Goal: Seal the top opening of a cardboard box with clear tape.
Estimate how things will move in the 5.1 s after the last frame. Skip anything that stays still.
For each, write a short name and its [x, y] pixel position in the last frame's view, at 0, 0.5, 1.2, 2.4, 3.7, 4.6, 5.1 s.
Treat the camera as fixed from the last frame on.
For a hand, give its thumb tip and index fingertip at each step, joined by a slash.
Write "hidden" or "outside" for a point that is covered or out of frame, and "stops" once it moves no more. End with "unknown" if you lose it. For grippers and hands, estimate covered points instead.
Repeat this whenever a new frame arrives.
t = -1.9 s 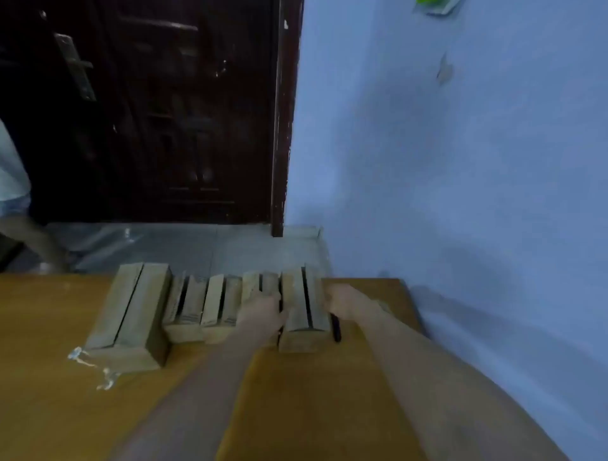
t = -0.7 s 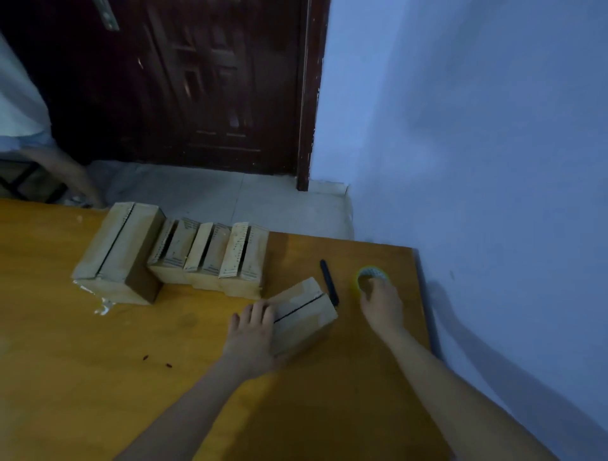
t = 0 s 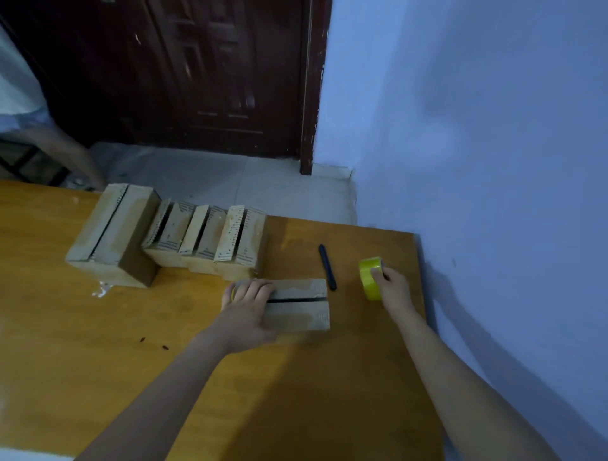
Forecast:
yellowish roll of clear tape: [372, 278] [350, 315] [316, 342] [290, 311] [334, 296] [362, 303] [348, 307]
left hand: [279, 333]/[275, 287] [317, 255]/[339, 284] [287, 281]/[282, 257] [273, 255]/[263, 244] [233, 284]/[226, 266] [229, 287]/[222, 279] [224, 300]/[221, 286]
right hand: [372, 270]/[369, 281] [355, 281]/[347, 294] [309, 309]/[320, 332] [301, 284]/[306, 277] [336, 296]/[329, 262] [356, 309]/[350, 281] [346, 309]/[335, 285]

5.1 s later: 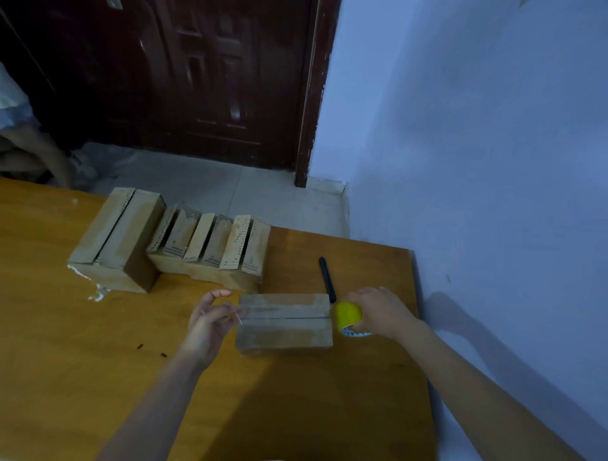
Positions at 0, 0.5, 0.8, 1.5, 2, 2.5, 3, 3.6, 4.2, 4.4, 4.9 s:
small brown cardboard box: [284, 323] [284, 323] [284, 323] [282, 320] [276, 334] [244, 325] stops
yellowish roll of clear tape: [352, 318] [345, 320] [343, 320] [341, 322] [331, 361] [299, 384] [307, 403] [314, 398] stops
black utility knife: [327, 279] [327, 279] [327, 279] [327, 279] [327, 279] [327, 279] [327, 279] [326, 276] [324, 373] [318, 368] [337, 339]
left hand: [232, 308]/[230, 295] [237, 307]/[229, 293] [228, 311]/[222, 300] [234, 308]/[231, 297] [236, 308]/[240, 306] [282, 333]/[277, 321] [288, 340]/[280, 336] [308, 373]/[279, 334] stops
right hand: [350, 321]/[339, 297] [343, 324]/[334, 300] [340, 326]/[334, 305] [338, 330]/[331, 307] [323, 369]/[326, 347] [292, 384]/[293, 368] [298, 378]/[303, 383] [324, 281]/[334, 274] [333, 371]/[320, 359] [323, 374]/[315, 362] [339, 341]/[340, 334]

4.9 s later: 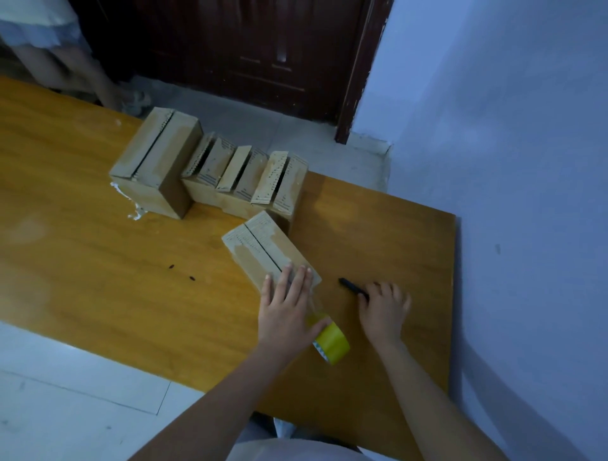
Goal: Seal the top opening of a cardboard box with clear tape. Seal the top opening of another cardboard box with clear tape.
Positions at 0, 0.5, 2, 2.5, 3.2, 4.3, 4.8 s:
small brown cardboard box: [272, 260] [272, 260] [258, 268] [272, 276] stops
yellowish roll of clear tape: [330, 342] [328, 345] [360, 281] [350, 271] [342, 241] [299, 346] [297, 347]
black utility knife: [361, 292] [373, 289] stops
left hand: [330, 319]/[304, 274] [323, 310]/[306, 271] [314, 288]/[308, 259] [351, 233]/[342, 239] [343, 196]/[345, 206] [316, 237]/[312, 248] [305, 251]/[306, 261]
right hand: [364, 294]/[365, 287] [316, 325]/[313, 322] [357, 268]/[356, 263] [352, 232]/[347, 229] [333, 234]/[334, 234] [300, 316]/[291, 330] [297, 322]/[291, 333]

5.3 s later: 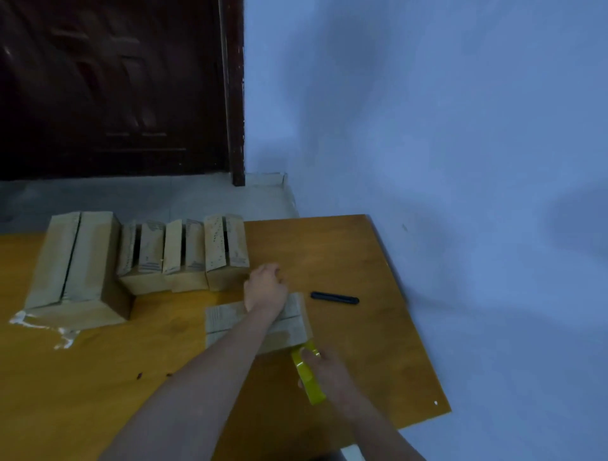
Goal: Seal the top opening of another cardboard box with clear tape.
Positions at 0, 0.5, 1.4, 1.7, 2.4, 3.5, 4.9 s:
yellowish roll of clear tape: [310, 375] [308, 366] [307, 376] [307, 376] [307, 376] [306, 381] [330, 368]
black utility knife: [334, 298] [334, 298] [331, 300] [333, 313] [335, 340] [327, 327] [327, 327]
left hand: [281, 277]/[279, 272] [301, 333]/[291, 299] [309, 354]/[285, 311] [308, 362]/[282, 317] [310, 349]/[291, 293] [311, 343]/[292, 294] [302, 297]/[290, 285]
right hand: [301, 351]/[299, 366] [303, 352]/[297, 354] [336, 297]/[337, 278] [341, 309]/[338, 307] [347, 355]/[342, 346] [308, 357]/[303, 356] [329, 349]/[327, 347]

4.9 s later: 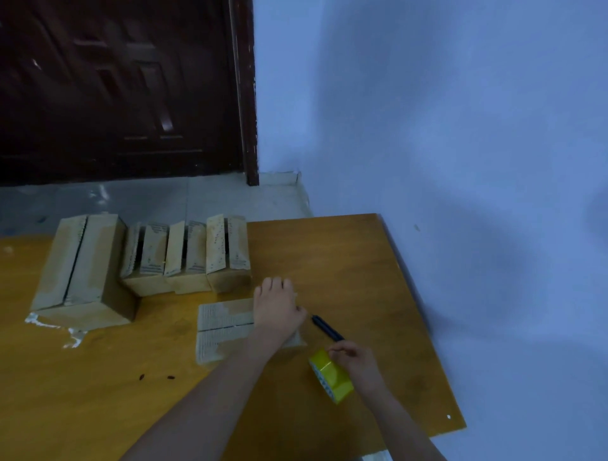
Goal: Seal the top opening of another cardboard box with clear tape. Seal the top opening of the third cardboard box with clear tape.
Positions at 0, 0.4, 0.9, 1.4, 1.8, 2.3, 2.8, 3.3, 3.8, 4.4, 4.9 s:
small brown cardboard box: [248, 330] [248, 330] [248, 330] [248, 330] [250, 335] [240, 342] [238, 366] [251, 367] [237, 369] [232, 351] [235, 353]
yellowish roll of clear tape: [331, 376] [330, 372] [328, 372] [331, 376] [329, 378] [341, 364] [312, 364] [320, 400] [322, 397] [326, 355] [308, 343]
left hand: [302, 301]/[290, 289] [298, 293]/[292, 292] [306, 312]/[292, 315] [301, 359]/[292, 351] [302, 356]/[298, 353] [297, 357]/[306, 348] [265, 338]/[224, 320] [277, 354]/[253, 332] [270, 379]/[248, 342] [266, 378]/[276, 328] [289, 307]/[283, 320]
right hand: [330, 357]/[327, 355] [327, 351]/[322, 349] [325, 350]/[320, 348] [327, 353]/[322, 352] [325, 355]/[320, 354] [337, 343]/[330, 341] [289, 342]/[285, 345] [299, 369]/[296, 378] [308, 365]/[305, 372] [320, 325]/[315, 326] [294, 303]/[291, 294]

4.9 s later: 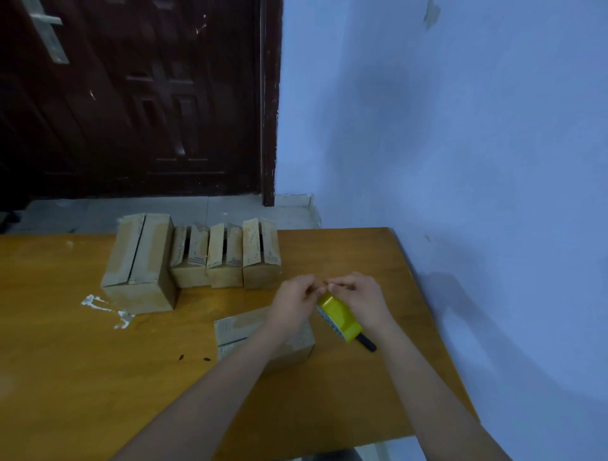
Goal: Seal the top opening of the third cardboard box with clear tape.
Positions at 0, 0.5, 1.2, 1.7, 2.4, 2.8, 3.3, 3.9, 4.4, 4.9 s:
small brown cardboard box: [264, 340] [264, 340] [264, 340] [264, 340] [264, 340] [264, 340] [264, 340] [264, 340] [259, 329] [258, 327]
yellowish roll of clear tape: [339, 317] [322, 287] [325, 364] [327, 369] [324, 361] [323, 362] [324, 367] [325, 370] [313, 359] [305, 381]
left hand: [322, 288]/[317, 298] [297, 269]/[303, 274] [295, 287]/[292, 299] [295, 285]/[289, 295] [294, 280]/[289, 293] [293, 281]/[287, 294] [291, 295]/[292, 302] [287, 297]/[289, 300] [297, 323]/[291, 310] [307, 350]/[286, 316]
right hand: [327, 284]/[323, 278] [322, 284]/[323, 293] [314, 336]/[332, 359] [316, 345]/[330, 359] [312, 340]/[325, 354] [312, 343]/[312, 356] [313, 345]/[312, 356] [315, 347]/[314, 354] [307, 347]/[304, 351] [305, 359]/[296, 373]

